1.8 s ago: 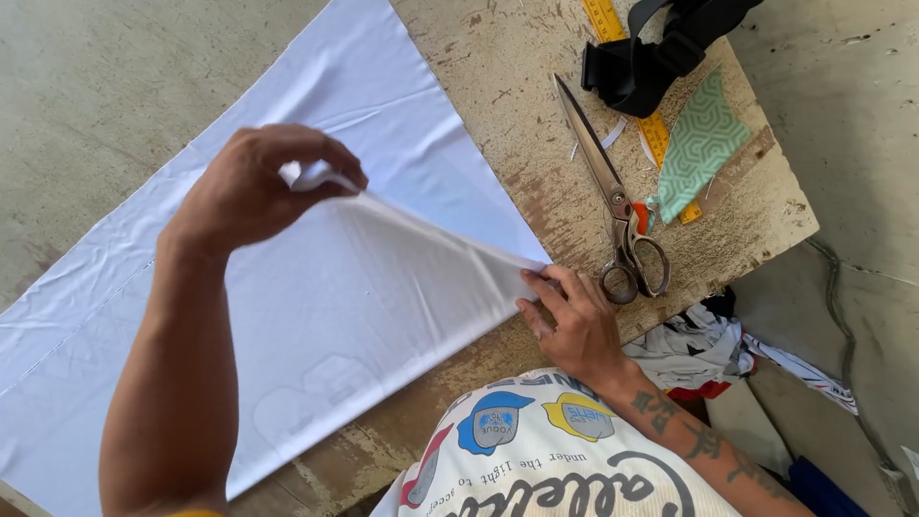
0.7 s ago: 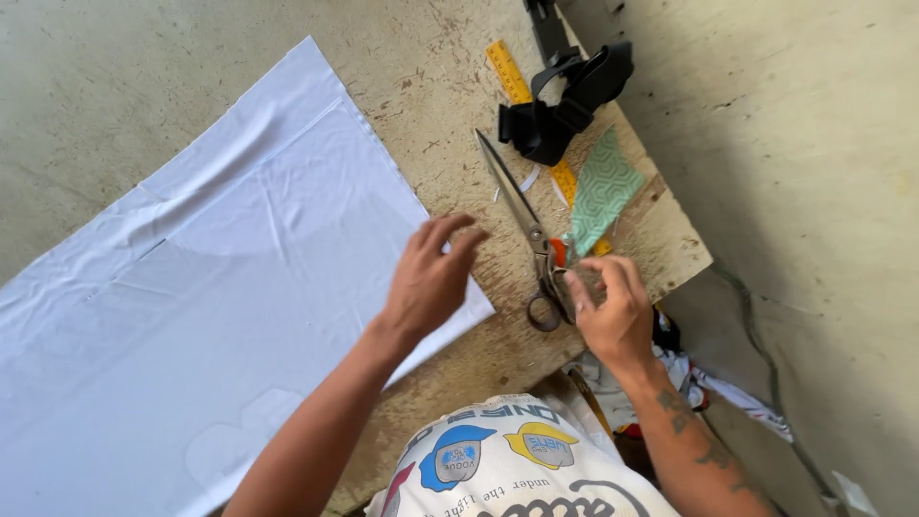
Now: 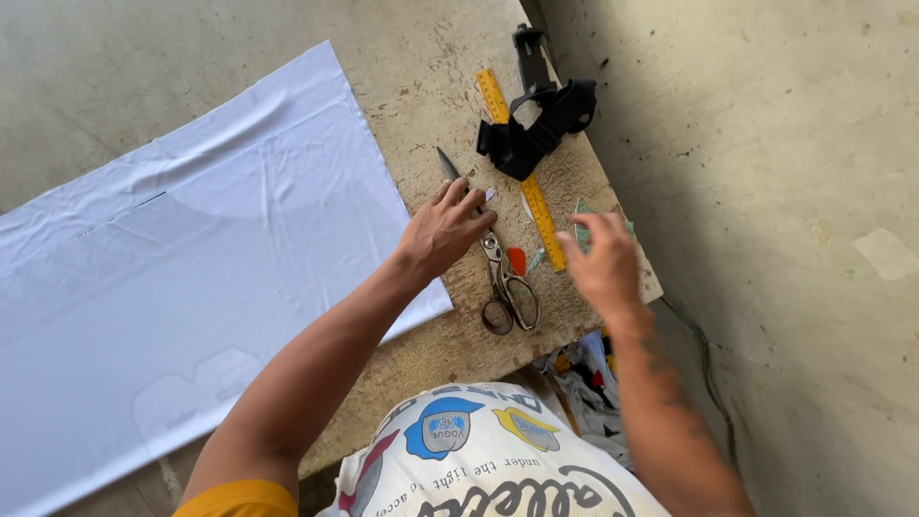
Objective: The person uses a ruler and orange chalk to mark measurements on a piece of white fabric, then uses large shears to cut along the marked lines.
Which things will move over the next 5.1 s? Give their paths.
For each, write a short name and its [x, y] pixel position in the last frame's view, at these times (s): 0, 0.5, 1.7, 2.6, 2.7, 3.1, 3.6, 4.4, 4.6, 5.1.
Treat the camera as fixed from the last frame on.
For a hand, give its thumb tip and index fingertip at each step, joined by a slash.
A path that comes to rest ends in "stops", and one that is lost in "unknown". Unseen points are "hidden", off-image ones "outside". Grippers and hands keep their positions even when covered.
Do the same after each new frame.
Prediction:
yellow ruler: [524, 174] [568, 248] [399, 305] [397, 306] [398, 307] [397, 309] [398, 309] [377, 319] [380, 287] [374, 275]
orange tailor's chalk: [515, 260] [515, 260] [517, 254] [432, 269] [412, 264] [389, 254] [402, 274] [526, 253] [475, 222] [468, 212]
green patterned fabric scrap: [583, 223] [611, 241] stops
left hand: [469, 230]/[488, 221] [460, 250]/[487, 210] [421, 323]/[398, 275] [419, 327]/[397, 276] [420, 327]/[397, 276] [418, 326]/[396, 275] [419, 324]/[396, 275] [430, 303]/[442, 304] [423, 262]/[417, 247] [430, 304]/[410, 273]
right hand: [565, 234]/[572, 222] [598, 299]/[598, 293] [520, 259]/[511, 241] [433, 279]/[436, 258] [411, 271]/[411, 257] [387, 252]/[389, 248] [402, 276]/[405, 280] [524, 255]/[532, 251] [480, 225]/[482, 225] [469, 210]/[479, 210]

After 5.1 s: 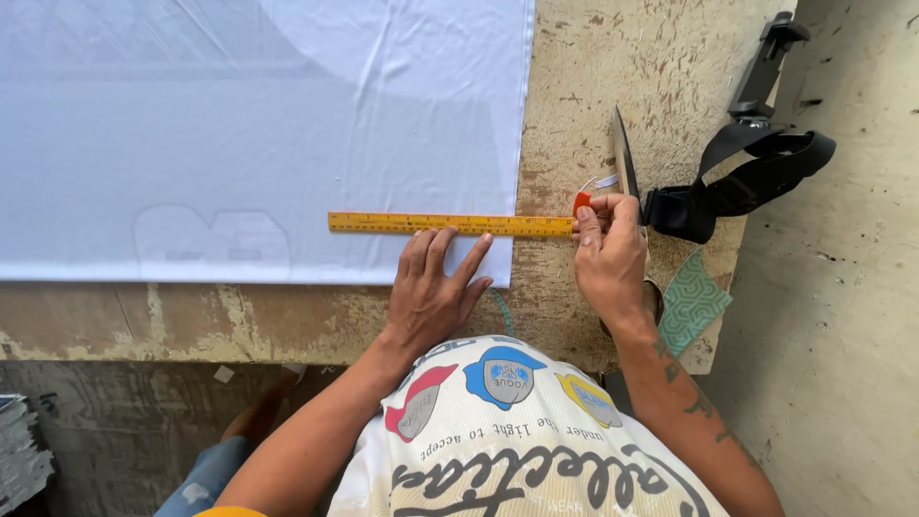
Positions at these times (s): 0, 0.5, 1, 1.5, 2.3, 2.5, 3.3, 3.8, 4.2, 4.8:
yellow ruler: [454, 224] [450, 227] [450, 227] [450, 229] [461, 230] [461, 229] [493, 245] [500, 242] [506, 249] [505, 252]
orange tailor's chalk: [582, 204] [537, 201] [468, 221] [495, 219] [547, 230] [548, 228] [559, 321] [585, 309] [559, 296] [551, 273]
left hand: [489, 277]/[489, 238] [495, 279]/[488, 233] [499, 282]/[486, 236] [505, 286]/[492, 235] [500, 319]/[494, 280] [510, 332]/[498, 294] [492, 232]/[473, 178] [497, 237]/[475, 175] [504, 243]/[475, 177] [512, 253]/[481, 182]
right hand: [586, 204]/[593, 207] [544, 206]/[544, 201] [479, 219]/[475, 217] [506, 219]/[502, 217] [541, 247]/[548, 224] [540, 247]/[547, 225] [525, 321]/[534, 313] [566, 310]/[568, 284] [555, 302]/[556, 285] [557, 273]/[555, 264]

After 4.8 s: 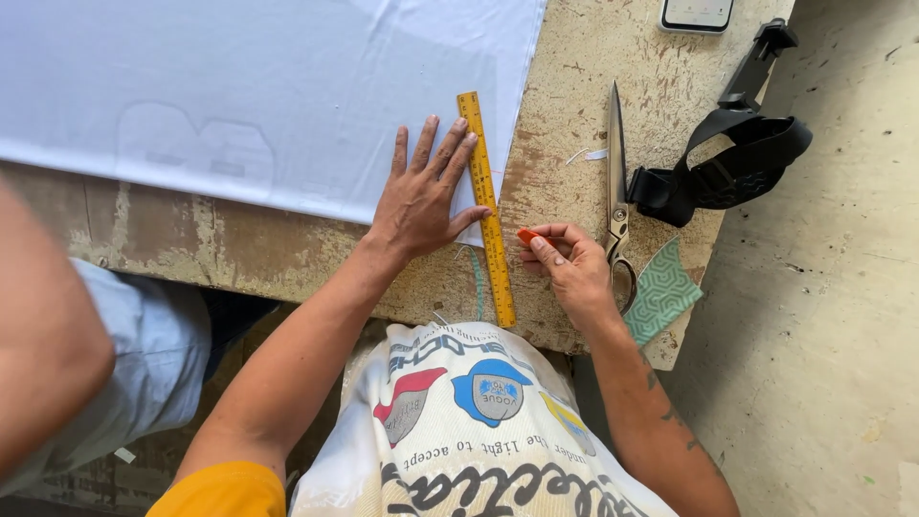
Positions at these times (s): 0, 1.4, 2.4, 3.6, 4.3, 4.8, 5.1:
orange tailor's chalk: [528, 237] [525, 234] [529, 150] [510, 268] [470, 90] [557, 99] [620, 172]
right hand: [535, 236]/[534, 231] [527, 236]/[531, 231] [533, 153]/[538, 151] [521, 265]/[517, 279] [483, 96]/[479, 88] [564, 112]/[564, 99] [635, 162]/[622, 156]

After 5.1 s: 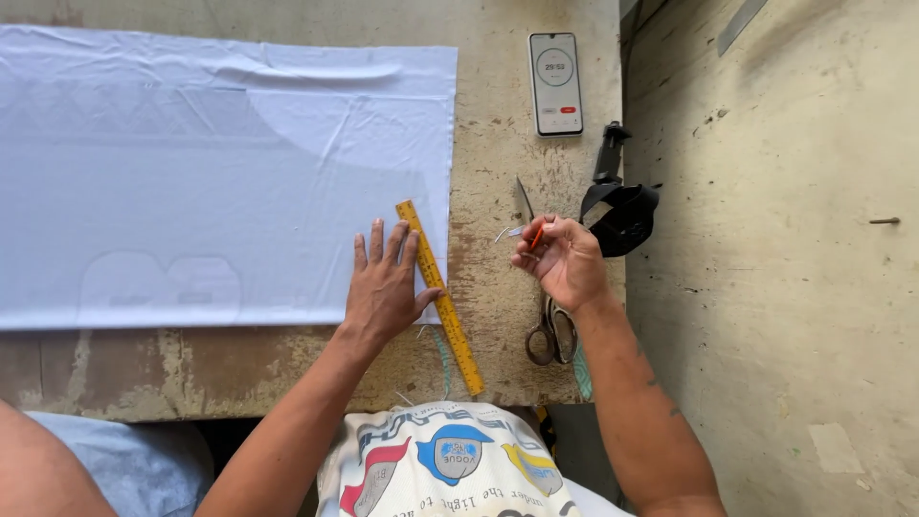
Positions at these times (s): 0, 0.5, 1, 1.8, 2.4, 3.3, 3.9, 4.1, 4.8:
yellow ruler: [441, 299] [442, 298] [438, 300] [436, 299] [429, 318] [443, 288] [439, 294] stops
orange tailor's chalk: [537, 237] [554, 165] hidden hidden hidden [483, 347] [483, 342] [484, 342] hidden
smartphone: [556, 83] [556, 83] [551, 79] [538, 86] [362, 205] [178, 313] [186, 313] [202, 304] [471, 177]
left hand: [443, 294]/[416, 234] [442, 293]/[414, 233] [442, 296]/[413, 237] [446, 276]/[414, 230] [326, 217]/[384, 192] [147, 333]/[216, 268] [151, 334]/[223, 269] [170, 322]/[235, 259] [443, 176]/[476, 165]
right hand: [546, 228]/[536, 225] [542, 150]/[533, 163] [526, 94]/[581, 102] [522, 117]/[551, 134] [356, 258]/[399, 209] [450, 349]/[474, 329] [445, 342]/[470, 321] [447, 338]/[464, 318] [449, 234]/[489, 197]

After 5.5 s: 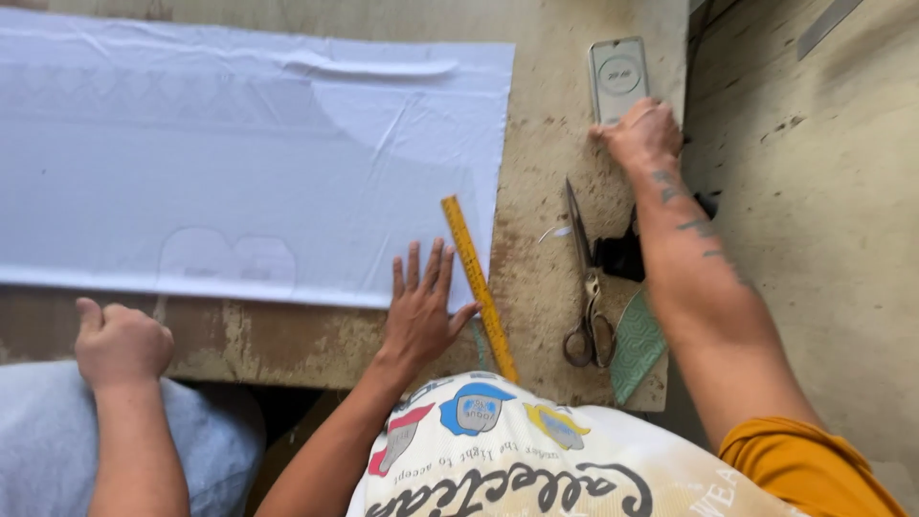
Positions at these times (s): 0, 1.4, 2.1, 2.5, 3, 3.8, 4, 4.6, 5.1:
yellow ruler: [481, 292] [445, 274] [447, 278] [446, 273] [355, 264] [295, 269] stops
orange tailor's chalk: hidden [447, 356] [462, 357] [451, 344] [367, 340] [332, 328] [371, 292] [311, 174] hidden
smartphone: [620, 86] [636, 115] stops
left hand: [483, 303]/[452, 250] [450, 269]/[455, 223] [451, 280]/[458, 220] [451, 283]/[456, 220] [359, 276]/[365, 217] [306, 271]/[309, 210] stops
right hand: [588, 132]/[646, 122] [429, 340]/[451, 334] [435, 342]/[459, 335] [431, 329]/[453, 328] [348, 329]/[368, 326] [302, 317]/[325, 320] [353, 297]/[382, 280] [323, 174]/[315, 171] [335, 181]/[327, 178]

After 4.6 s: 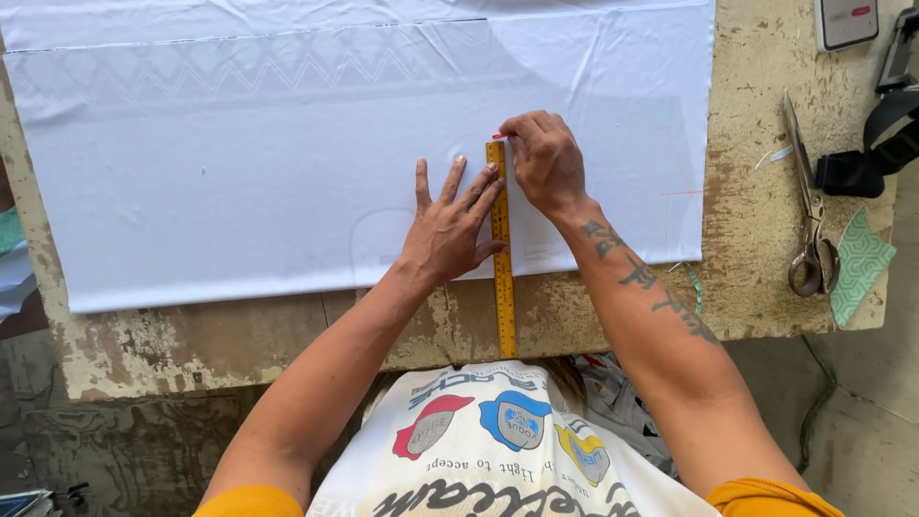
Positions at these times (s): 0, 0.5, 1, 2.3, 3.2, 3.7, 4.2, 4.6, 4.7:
yellow ruler: [501, 250] [502, 249] [536, 242] [596, 145] stops
orange tailor's chalk: [498, 136] hidden hidden hidden [737, 157] [734, 137] [732, 117] [513, 131] [491, 139]
left hand: [506, 246]/[502, 177] [509, 246]/[503, 178] [546, 233]/[513, 170] [562, 200]/[541, 151] [566, 198]/[541, 149] [565, 199]/[549, 149] [573, 198]/[549, 145] [571, 204]/[544, 159] [574, 202]/[540, 165]
right hand: [513, 135]/[503, 132] [531, 140]/[522, 139] [562, 336]/[581, 324] [696, 139]/[702, 129] [695, 140]/[703, 127] [693, 138]/[699, 132] [726, 118]/[726, 99] [526, 129]/[518, 118] [508, 140]/[496, 131]

